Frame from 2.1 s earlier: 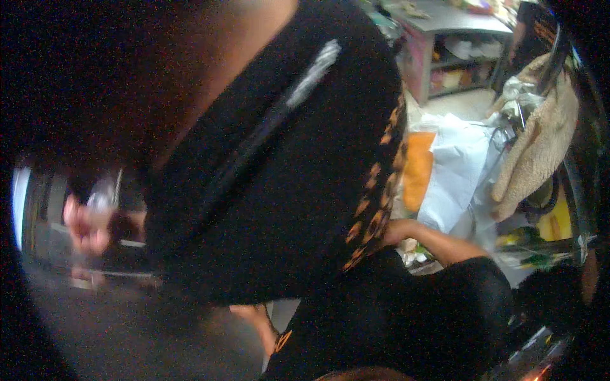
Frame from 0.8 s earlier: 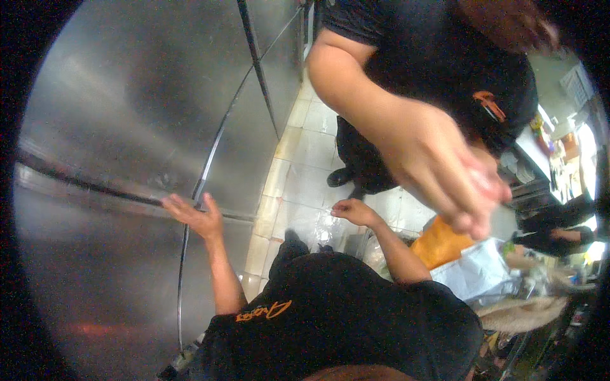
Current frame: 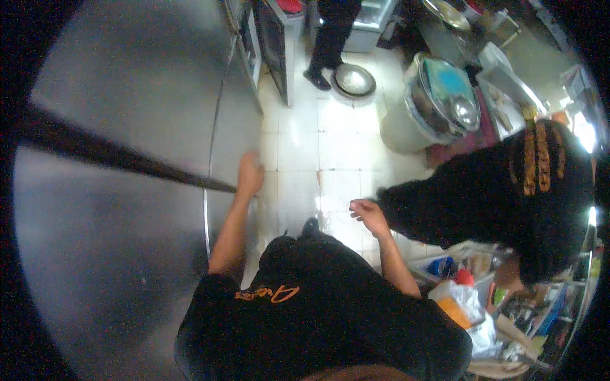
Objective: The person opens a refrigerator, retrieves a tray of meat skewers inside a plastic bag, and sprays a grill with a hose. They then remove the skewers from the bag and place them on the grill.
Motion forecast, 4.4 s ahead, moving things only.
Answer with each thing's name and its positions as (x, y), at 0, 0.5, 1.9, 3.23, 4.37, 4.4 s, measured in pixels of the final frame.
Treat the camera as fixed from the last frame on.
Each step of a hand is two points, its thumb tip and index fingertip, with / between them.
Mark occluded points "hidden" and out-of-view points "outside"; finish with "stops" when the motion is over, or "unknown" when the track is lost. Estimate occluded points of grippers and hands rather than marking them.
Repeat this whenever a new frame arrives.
stainless steel refrigerator door: (236, 124) (240, 118) (324, 168) (305, 157) (323, 80) (323, 80)
rectangular metal tray: hidden hidden hidden (200, 94) (390, 170) (393, 173)
clear plastic bag of meat skewers: hidden hidden hidden (199, 100) (385, 167) (387, 171)
left hand: (261, 157)/(256, 159) (251, 73)/(238, 75) (318, 167)/(323, 192) (297, 177)/(310, 200) (436, 161)/(423, 161) (439, 163)/(425, 163)
right hand: (354, 205)/(352, 205) (325, 111)/(326, 116) (347, 82)/(338, 86) (225, 93)/(219, 95) (364, 125)/(365, 132) (367, 130)/(367, 137)

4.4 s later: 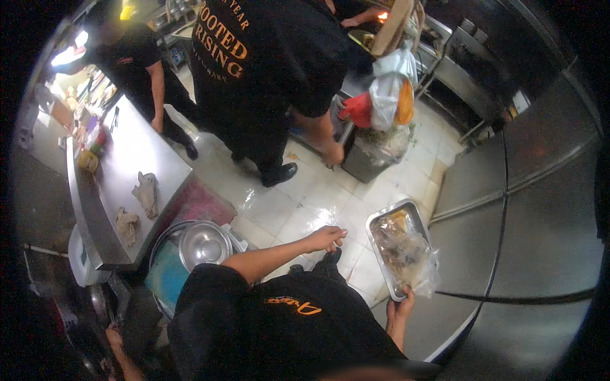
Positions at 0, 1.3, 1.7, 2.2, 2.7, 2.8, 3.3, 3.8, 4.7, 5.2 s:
rectangular metal tray: (400, 250) (434, 139) (445, 136) (445, 118) (458, 95) (457, 91) (448, 63) (446, 62) (457, 61) (457, 61)
clear plastic bag of meat skewers: (407, 253) (443, 142) (458, 130) (460, 112) (473, 96) (472, 93) (457, 67) (457, 65) (461, 66) (462, 66)
left hand: (345, 231)/(343, 238) (425, 123)/(421, 126) (438, 120)/(432, 123) (439, 104)/(435, 109) (456, 84)/(452, 88) (457, 80)/(449, 85) (447, 55)/(446, 59) (446, 54)/(440, 51) (462, 61)/(465, 59) (463, 67)/(461, 65)
right hand: (406, 288)/(405, 283) (484, 143)/(485, 141) (481, 124)/(480, 119) (480, 104)/(480, 103) (494, 93)/(493, 93) (492, 91)/(491, 91) (473, 70)/(471, 71) (469, 67)/(465, 66) (472, 67)/(469, 67) (476, 71)/(472, 69)

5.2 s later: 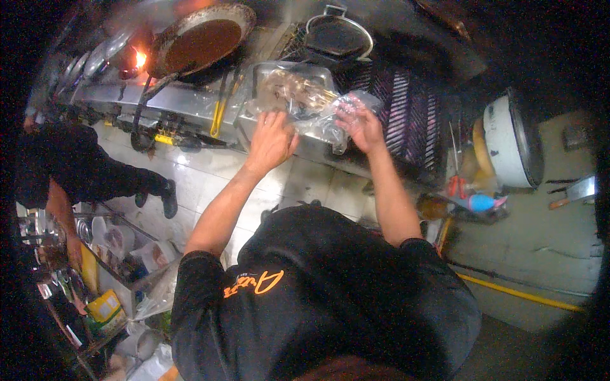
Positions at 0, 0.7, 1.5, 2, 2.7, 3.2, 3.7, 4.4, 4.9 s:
clear plastic bag of meat skewers: (310, 103) (321, 105) (306, 99) (307, 99) (329, 100) (317, 99) stops
long black-handled grill brush: hidden hidden hidden hidden (417, 230) (417, 230) (434, 237) (498, 302) (483, 179)
left hand: (295, 137)/(289, 130) (314, 96)/(312, 91) (296, 110)/(296, 106) (302, 109)/(303, 105) (337, 138)/(341, 120) (344, 208)/(345, 193) (352, 201)/(353, 188) (480, 282)/(488, 273) (450, 156)/(452, 147)
right hand: (360, 111)/(351, 96) (321, 119)/(317, 115) (317, 102)/(318, 101) (314, 107)/(318, 105) (396, 190)/(401, 185) (386, 232)/(395, 221) (421, 234)/(425, 232) outside/(508, 375) (525, 280)/(530, 281)

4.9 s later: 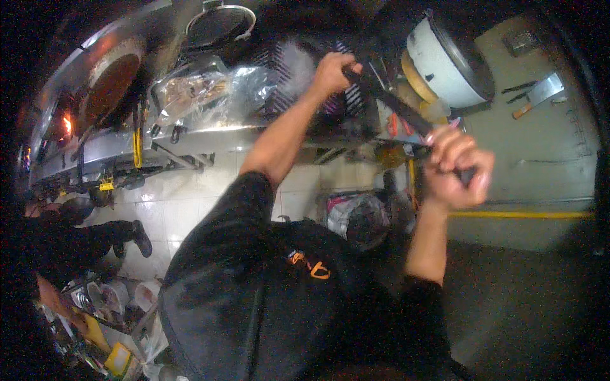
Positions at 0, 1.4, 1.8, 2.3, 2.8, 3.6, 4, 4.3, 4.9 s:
long black-handled grill brush: (386, 97) (390, 151) (379, 112) (399, 146) (393, 141) (410, 168) (409, 180) (405, 160) (407, 166)
left hand: (362, 93)/(361, 83) (366, 128)/(373, 118) (354, 100)/(363, 90) (380, 136)/(379, 126) (370, 125)/(369, 114) (394, 142)/(383, 135) (391, 155)/(389, 144) (401, 134)/(384, 131) (386, 142)/(379, 130)
right hand: (495, 207)/(504, 206) (468, 291)/(470, 288) (466, 256)/(462, 263) (514, 314)/(500, 309) (481, 289)/(476, 291) (469, 330)/(474, 331) (492, 290)/(486, 285) (498, 334)/(490, 329) (494, 365)/(487, 363)

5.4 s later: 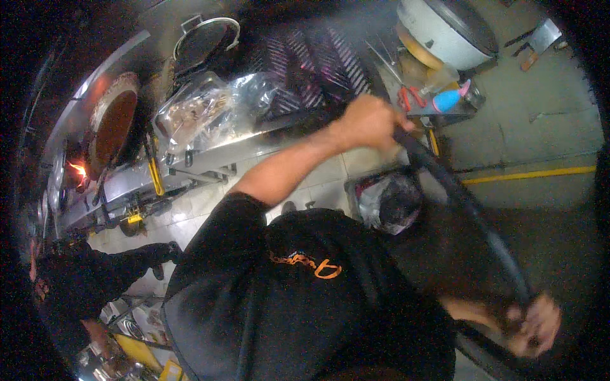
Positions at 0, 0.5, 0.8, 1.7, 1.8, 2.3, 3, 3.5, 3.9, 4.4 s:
long black-handled grill brush: (419, 154) (423, 154) (429, 146) (395, 150) (406, 116) (405, 111) (394, 105) (392, 85) (420, 143) (367, 71)
left hand: (390, 132)/(394, 120) (403, 134)/(398, 124) (408, 122)/(404, 114) (382, 120)/(379, 114) (399, 98)/(389, 91) (376, 99)/(377, 90) (372, 87)/(378, 81) (369, 71)/(379, 62) (394, 148)/(398, 134) (350, 67)/(354, 58)
right hand: (534, 319)/(527, 313) (553, 321)/(547, 320) (556, 335)/(545, 334) (514, 322)/(504, 316) (517, 330)/(512, 321) (529, 308)/(512, 304) (533, 296)/(517, 293) (515, 271)/(507, 262) unknown

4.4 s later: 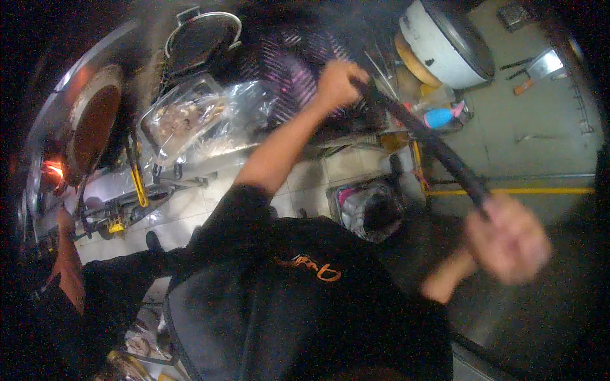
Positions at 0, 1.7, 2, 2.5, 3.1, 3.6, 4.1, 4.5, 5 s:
long black-handled grill brush: (391, 107) (275, 150) (266, 149) (336, 209) (267, 198) (234, 218) (200, 142) (167, 101) (293, 70)
blue spray bottle with pink nozzle: (439, 117) (436, 116) (435, 118) (359, 163) (351, 171) (340, 179) (334, 184) (339, 179) (431, 122)
left hand: (360, 89)/(366, 80) (289, 103)/(288, 110) (223, 153)/(254, 170) (341, 242)/(322, 227) (265, 184)/(271, 179) (212, 210)/(221, 207) (211, 112)/(220, 113) (155, 84)/(176, 84) unknown
right hand: (496, 219)/(509, 218) (434, 111)/(454, 105) (442, 101)/(455, 100) (349, 140)/(347, 130) (338, 147)/(339, 141) (331, 149)/(331, 141) (324, 156)/(324, 145) (337, 150)/(337, 138) (439, 108)/(451, 110)

